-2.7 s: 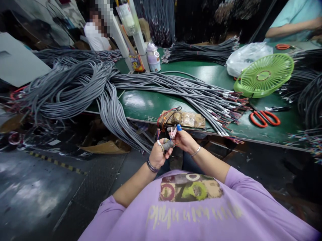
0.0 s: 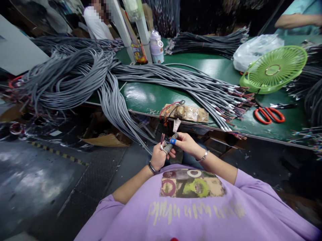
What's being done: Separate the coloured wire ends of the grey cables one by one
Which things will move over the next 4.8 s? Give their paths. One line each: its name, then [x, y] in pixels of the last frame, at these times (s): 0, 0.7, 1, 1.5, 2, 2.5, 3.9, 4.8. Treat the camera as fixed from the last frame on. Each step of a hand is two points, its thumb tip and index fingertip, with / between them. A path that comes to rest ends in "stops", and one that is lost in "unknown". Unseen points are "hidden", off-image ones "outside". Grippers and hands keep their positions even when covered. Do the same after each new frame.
left hand: [173, 144]/[171, 148] [170, 142]/[170, 146] [173, 142]/[172, 146] [173, 137]/[173, 142] [176, 135]/[175, 140] [175, 138]/[174, 142] stops
right hand: [170, 141]/[173, 142] [172, 139]/[174, 142] [173, 138]/[175, 140] [179, 121]/[174, 129] [180, 117]/[172, 125] [183, 118]/[172, 127] [177, 122]/[174, 126] [182, 122]/[173, 131]

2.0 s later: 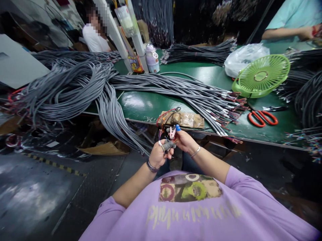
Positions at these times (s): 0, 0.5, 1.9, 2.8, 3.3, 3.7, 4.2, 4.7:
left hand: [173, 142]/[173, 147] [172, 145]/[172, 150] [168, 145]/[168, 149] [170, 145]/[170, 149] [173, 150]/[171, 154] [169, 145]/[170, 149] [173, 147]/[171, 152] [169, 144]/[169, 149]
right hand: [176, 124]/[169, 132] [179, 125]/[169, 134] [174, 129]/[171, 133] [178, 129]/[170, 138] [171, 146]/[173, 148] [176, 134]/[174, 140] [170, 144]/[172, 144] [178, 128]/[175, 134]

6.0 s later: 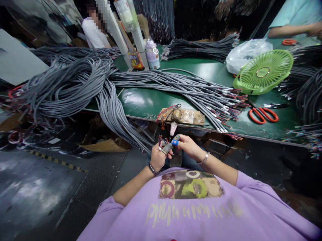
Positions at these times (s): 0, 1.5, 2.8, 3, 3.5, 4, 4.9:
left hand: [172, 145]/[170, 150] [173, 146]/[171, 151] [170, 140]/[169, 145] [170, 138]/[170, 142] [172, 138]/[171, 142] [176, 147]/[173, 152] [171, 137]/[170, 142]
right hand: [172, 143]/[175, 144] [171, 142]/[173, 144] [175, 126]/[173, 132] [177, 124]/[172, 131] [178, 120]/[171, 128] [172, 143]/[173, 144] [177, 123]/[172, 132]

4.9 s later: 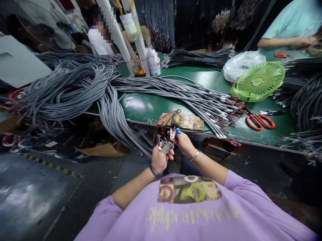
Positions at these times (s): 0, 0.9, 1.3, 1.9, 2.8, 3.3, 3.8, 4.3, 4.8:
left hand: [171, 142]/[170, 147] [169, 147]/[168, 153] [171, 151]/[169, 156] [170, 151]/[168, 155] [170, 141]/[169, 146] [171, 142]/[169, 147] [165, 143]/[163, 144] [170, 141]/[167, 141] [170, 143]/[168, 142]
right hand: [177, 129]/[172, 137] [173, 150]/[174, 149] [172, 145]/[174, 147] [170, 147]/[172, 149] [176, 127]/[170, 135] [176, 126]/[170, 133] [176, 128]/[171, 135] [177, 129]/[172, 135] [178, 127]/[171, 134]

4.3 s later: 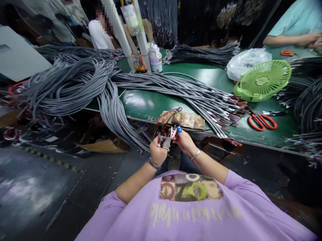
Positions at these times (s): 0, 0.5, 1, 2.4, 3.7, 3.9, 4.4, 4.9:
left hand: [170, 139]/[167, 139] [170, 141]/[168, 141] [157, 140]/[163, 139] [175, 157]/[173, 159] [176, 154]/[174, 158] [173, 151]/[173, 156] [172, 151]/[173, 154] [172, 152]/[171, 154]
right hand: [178, 127]/[173, 133] [179, 126]/[171, 132] [183, 134]/[179, 139] [173, 155]/[175, 155] [170, 151]/[172, 151] [171, 148]/[172, 148] [172, 147]/[174, 148] [173, 148]/[171, 147]

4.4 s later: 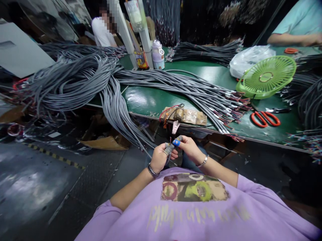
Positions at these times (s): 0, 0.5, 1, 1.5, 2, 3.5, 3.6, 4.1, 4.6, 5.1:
left hand: [174, 145]/[174, 150] [174, 147]/[172, 149] [175, 147]/[173, 151] [175, 141]/[173, 147] [176, 140]/[174, 145] [179, 152]/[175, 156] [180, 154]/[175, 159] [177, 151]/[173, 156] stops
right hand: [173, 142]/[176, 143] [175, 143]/[173, 142] [174, 141]/[176, 143] [181, 121]/[174, 130] [178, 120]/[174, 127] [176, 147]/[178, 148] [178, 150]/[178, 150] [179, 141]/[177, 145] [174, 147]/[176, 149] [176, 148]/[177, 148]

